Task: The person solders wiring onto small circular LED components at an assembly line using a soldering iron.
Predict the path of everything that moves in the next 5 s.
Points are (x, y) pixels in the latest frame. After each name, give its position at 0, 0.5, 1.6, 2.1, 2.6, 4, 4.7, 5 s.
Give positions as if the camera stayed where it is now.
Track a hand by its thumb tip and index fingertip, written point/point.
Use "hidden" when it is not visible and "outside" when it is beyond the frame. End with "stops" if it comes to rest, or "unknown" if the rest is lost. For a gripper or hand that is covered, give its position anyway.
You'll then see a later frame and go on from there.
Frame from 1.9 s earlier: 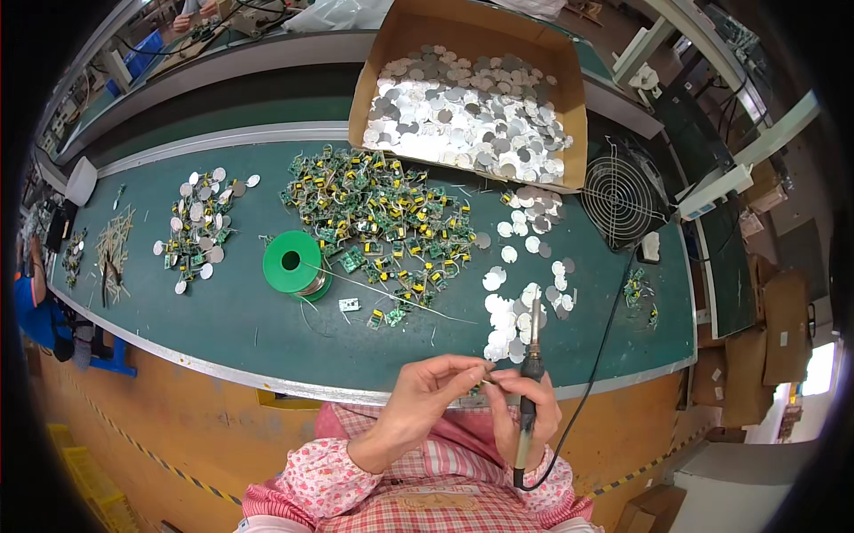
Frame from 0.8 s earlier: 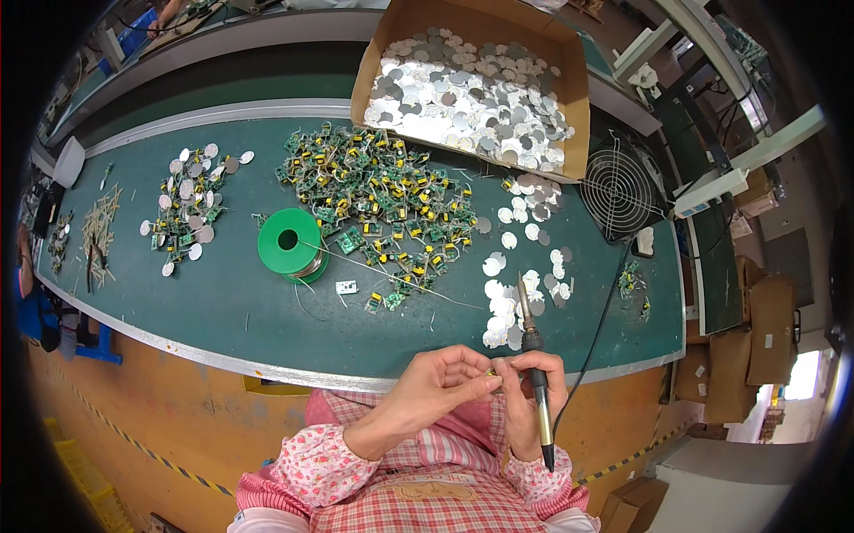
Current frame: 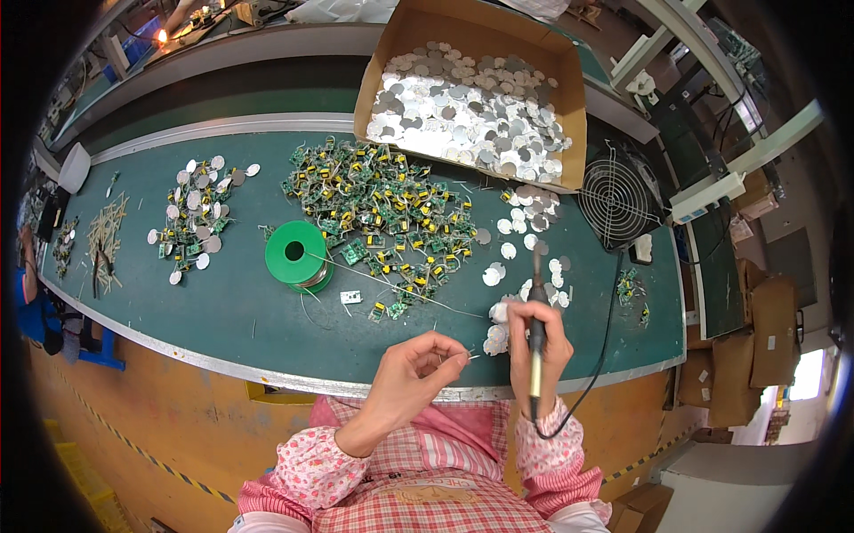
soldering iron: (536, 336) (543, 370) (542, 368) (544, 366) (570, 389) (538, 352) (537, 352) (538, 360)
small green circuit board with wires: (450, 360) (457, 365) (458, 366) (459, 365) (456, 338) (471, 361) (445, 354) (475, 358)
round white LED disc: (500, 312) (508, 346) (508, 349) (509, 346) (494, 330) (497, 345) (501, 344) (499, 353)
left hand: (460, 359)/(461, 353) (477, 360)/(474, 354) (481, 362)/(484, 348) (482, 358)/(484, 347) (477, 332)/(480, 325) (493, 357)/(492, 350) (453, 355)/(461, 340) (475, 358)/(477, 342)
right hand: (514, 313)/(519, 307) (506, 355)/(518, 350) (508, 361)/(517, 355) (509, 357)/(517, 350) (560, 388)/(562, 363) (506, 345)/(528, 326) (508, 345)/(526, 328) (504, 355)/(527, 337)

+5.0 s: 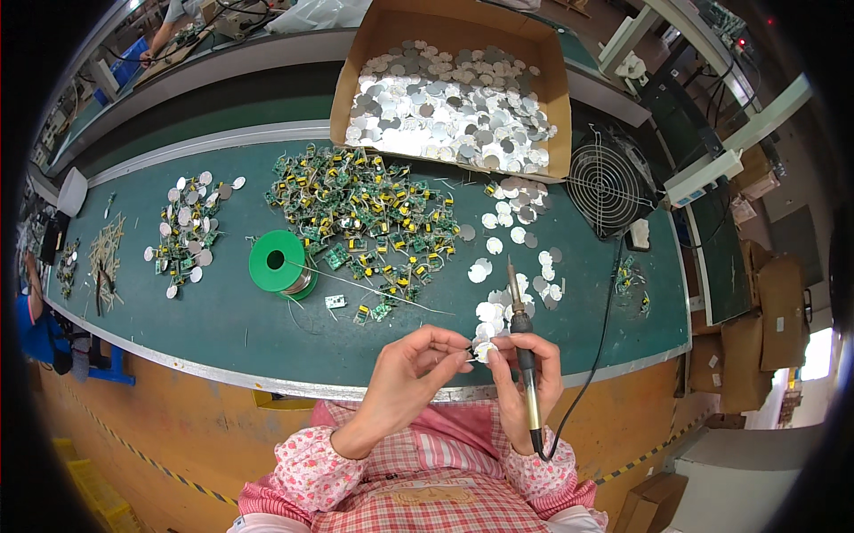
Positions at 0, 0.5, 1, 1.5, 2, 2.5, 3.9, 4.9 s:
soldering iron: (526, 357) (529, 363) (532, 362) (529, 357) (527, 351) (524, 349) (551, 396) (525, 356)
left hand: (460, 357)/(463, 341) (467, 363)/(473, 352) (472, 359)/(475, 349) (468, 358)/(472, 349) (466, 354)/(471, 344) (464, 348)/(469, 342) (461, 345)/(465, 340) (474, 359)/(476, 352)
right hand: (491, 353)/(513, 334) (494, 360)/(517, 344) (496, 356)/(522, 341) (494, 353)/(518, 335) (491, 350)/(515, 331) (491, 350)/(510, 331) (558, 398)/(556, 378) (490, 351)/(508, 330)

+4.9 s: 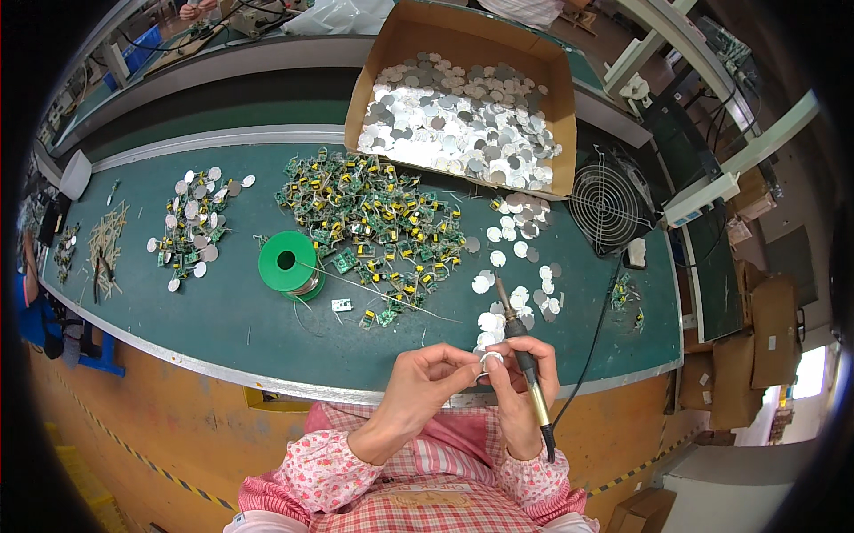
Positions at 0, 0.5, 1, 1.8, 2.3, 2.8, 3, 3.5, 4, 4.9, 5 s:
soldering iron: (526, 365) (528, 366) (524, 367) (563, 385) (539, 402) (532, 398) (532, 398) (554, 401) (556, 385) (482, 371) (488, 372)
small green circuit board with wires: (470, 378) (456, 373) (450, 375) (438, 355) (435, 343) (434, 343) (435, 343) (429, 364) hidden hidden hidden
round white LED disc: (491, 361) (493, 362) (490, 365) (473, 335) (469, 315) (468, 314) (469, 315) (466, 343) hidden hidden hidden
left hand: (476, 367)/(478, 360) (480, 379)/(479, 372) (475, 374)/(472, 373) (463, 348)/(462, 346) (460, 329)/(460, 328) (460, 331)/(459, 328) (460, 330)/(459, 328) (454, 357)/(453, 352) (273, 321)/(258, 302) (424, 364)/(427, 350) (426, 364)/(429, 351)
right hand: (491, 359)/(509, 340) (497, 364)/(514, 344) (494, 365)/(503, 347) (547, 376)/(554, 368) (539, 408)/(545, 391) (530, 397)/(535, 384) (529, 396)/(534, 383) (559, 398)/(560, 385) (562, 377)/(561, 368) (446, 366)/(460, 346) (448, 367)/(464, 349)

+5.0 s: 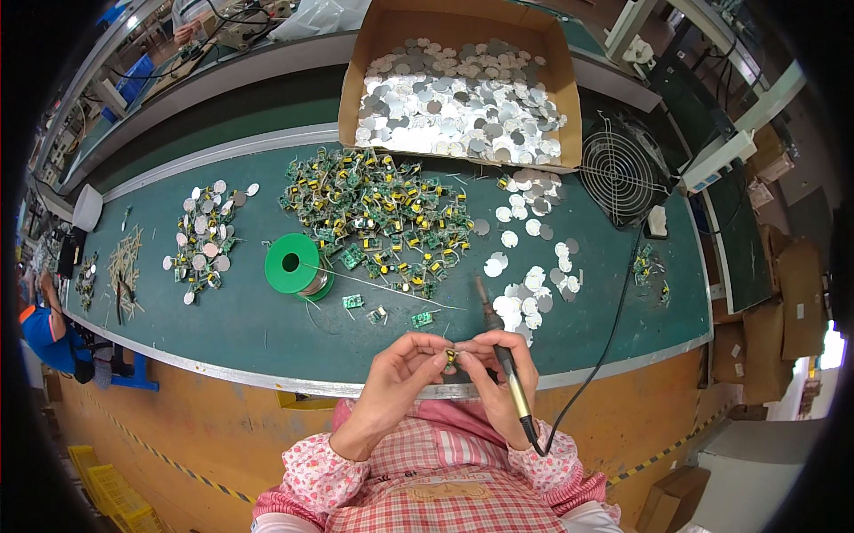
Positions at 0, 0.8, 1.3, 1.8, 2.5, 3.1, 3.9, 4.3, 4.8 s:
soldering iron: (504, 358) (521, 317) (530, 348) (537, 355) (540, 349) (547, 391) (551, 387) (532, 346) (531, 346)
small green circuit board with wires: (451, 358) (453, 361) (449, 360) (453, 362) (455, 360) (442, 332) (437, 338) (459, 351) (458, 359)
round white LED disc: hidden (501, 308) (490, 353) (493, 356) (496, 350) (482, 319) (479, 322) (494, 339) (497, 350)
left hand: (440, 353)/(444, 340) (451, 340)/(456, 343) (470, 358)/(470, 347) (477, 358)/(479, 351) (480, 350)/(484, 342) (467, 318)/(471, 317) (464, 322)/(469, 318) (476, 341)/(479, 334) (482, 357)/(478, 356)
right hand: (464, 355)/(479, 336) (501, 309)/(506, 295) (489, 354)/(506, 329) (498, 361)/(511, 336) (498, 354)/(516, 328) (540, 395)/(553, 381) (529, 384)/(542, 376) (500, 339)/(521, 324) (502, 345)/(518, 331)

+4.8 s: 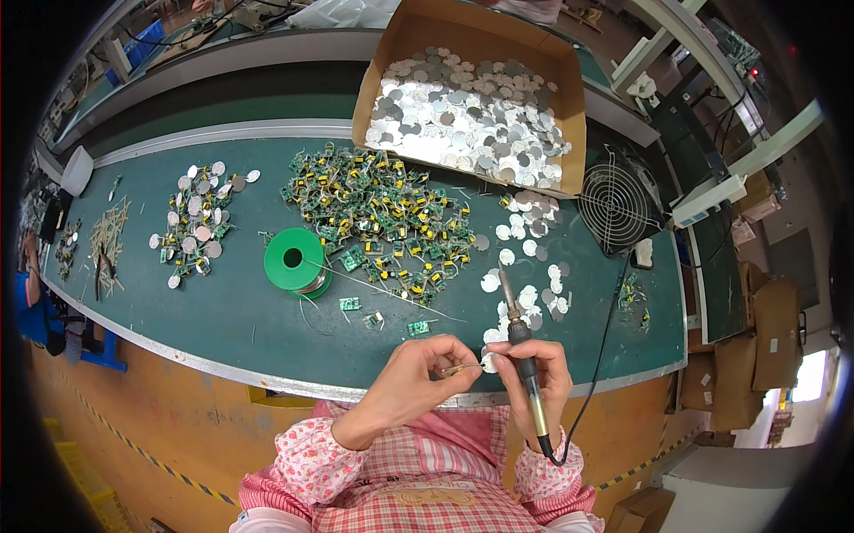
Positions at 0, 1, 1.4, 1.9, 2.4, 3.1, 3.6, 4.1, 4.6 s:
soldering iron: (524, 361) (519, 355) (565, 399) (539, 398) (563, 393) (561, 379) (506, 372) (531, 374) (507, 293)
small green circuit board with wires: (451, 369) (448, 369) (430, 329) (434, 332) (432, 338) hidden hidden hidden hidden
round white LED disc: (491, 362) (484, 363) (465, 312) (472, 314) (469, 320) hidden hidden hidden hidden
small green circuit board with wires: (418, 326) (418, 326) (418, 326) (418, 326) (418, 326) (418, 326) (454, 355) (473, 377) (451, 365)
left hand: (475, 369)/(470, 367) (470, 371)/(466, 366) (459, 330)/(460, 326) (463, 330)/(465, 327) (459, 336)/(461, 334) (319, 333)/(316, 313) (445, 355)/(440, 342) (473, 376)/(473, 366) (455, 365)/(457, 351)
right hand: (496, 358)/(514, 346) (492, 358)/(505, 344) (572, 398)/(573, 384) (536, 398)/(542, 387) (568, 390)/(564, 382) (561, 368)/(560, 358) (462, 369)/(486, 348) (483, 372)/(508, 359) (492, 289)/(503, 274)

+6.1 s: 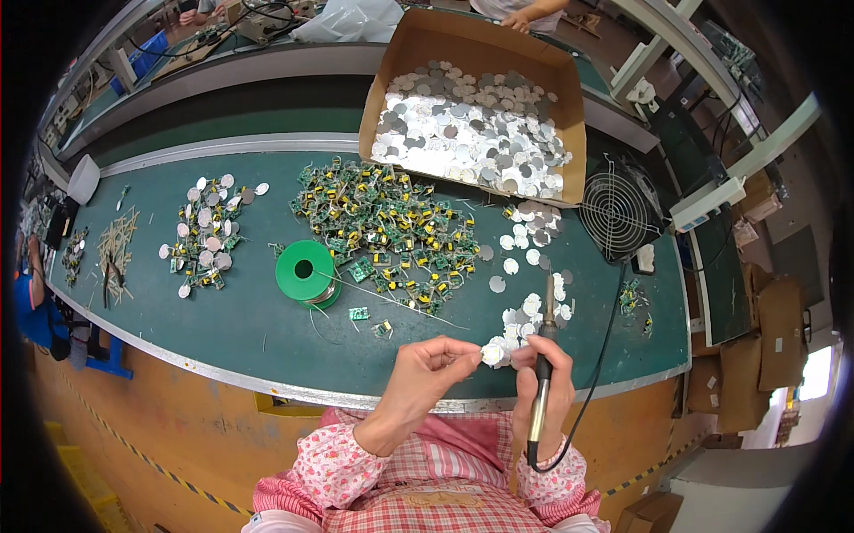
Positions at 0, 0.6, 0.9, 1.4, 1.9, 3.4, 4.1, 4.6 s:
soldering iron: (543, 370) (538, 408) (536, 405) (559, 403) (527, 364) (516, 365) (547, 401) (543, 401)
small green circuit board with wires: (451, 360) (443, 345) (441, 345) (440, 349) (459, 367) (449, 369) (438, 338) hidden
round white LED disc: (492, 353) (481, 332) (481, 331) (481, 338) (494, 357) (486, 361) (468, 320) hidden
left hand: (477, 356)/(480, 351) (467, 337)/(471, 333) (467, 338)/(470, 332) (467, 342)/(470, 338) (481, 369)/(480, 366) (475, 370)/(471, 363) (464, 337)/(466, 334) unknown
right hand: (515, 360)/(533, 342) (530, 401)/(538, 386) (526, 394)/(532, 383) (542, 389)/(548, 375) (502, 356)/(518, 341) (489, 360)/(499, 345) (545, 398)/(550, 386) (538, 393)/(545, 383)

